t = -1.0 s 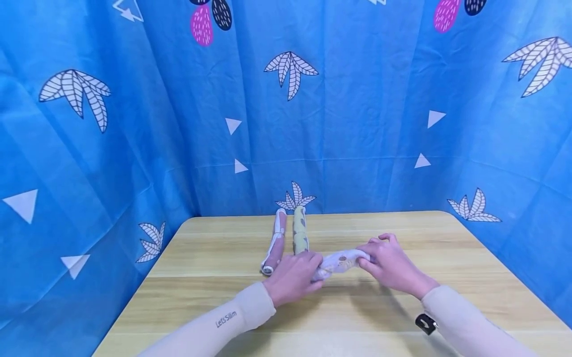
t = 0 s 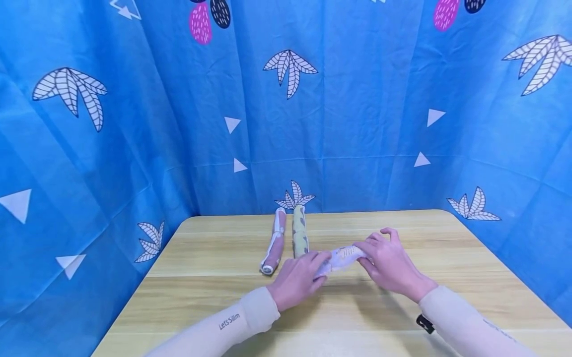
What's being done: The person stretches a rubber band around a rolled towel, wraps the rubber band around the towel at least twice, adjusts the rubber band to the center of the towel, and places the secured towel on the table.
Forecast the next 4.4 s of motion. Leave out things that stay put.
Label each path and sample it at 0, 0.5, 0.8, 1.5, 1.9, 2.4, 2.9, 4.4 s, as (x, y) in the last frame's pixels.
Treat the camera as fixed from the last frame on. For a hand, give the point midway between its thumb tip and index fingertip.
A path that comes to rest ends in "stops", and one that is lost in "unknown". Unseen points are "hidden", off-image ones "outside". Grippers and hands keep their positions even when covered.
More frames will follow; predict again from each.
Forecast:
rolled lavender and cream striped towel: (336, 261) (334, 261) (332, 262) (328, 268) (334, 267) (336, 265) (336, 265) (324, 252)
left hand: (326, 269) (320, 270) (314, 272) (317, 269) (326, 277) (320, 281) (321, 274) (320, 254)
right hand: (353, 255) (352, 257) (353, 258) (354, 261) (360, 254) (360, 255) (357, 259) (373, 249)

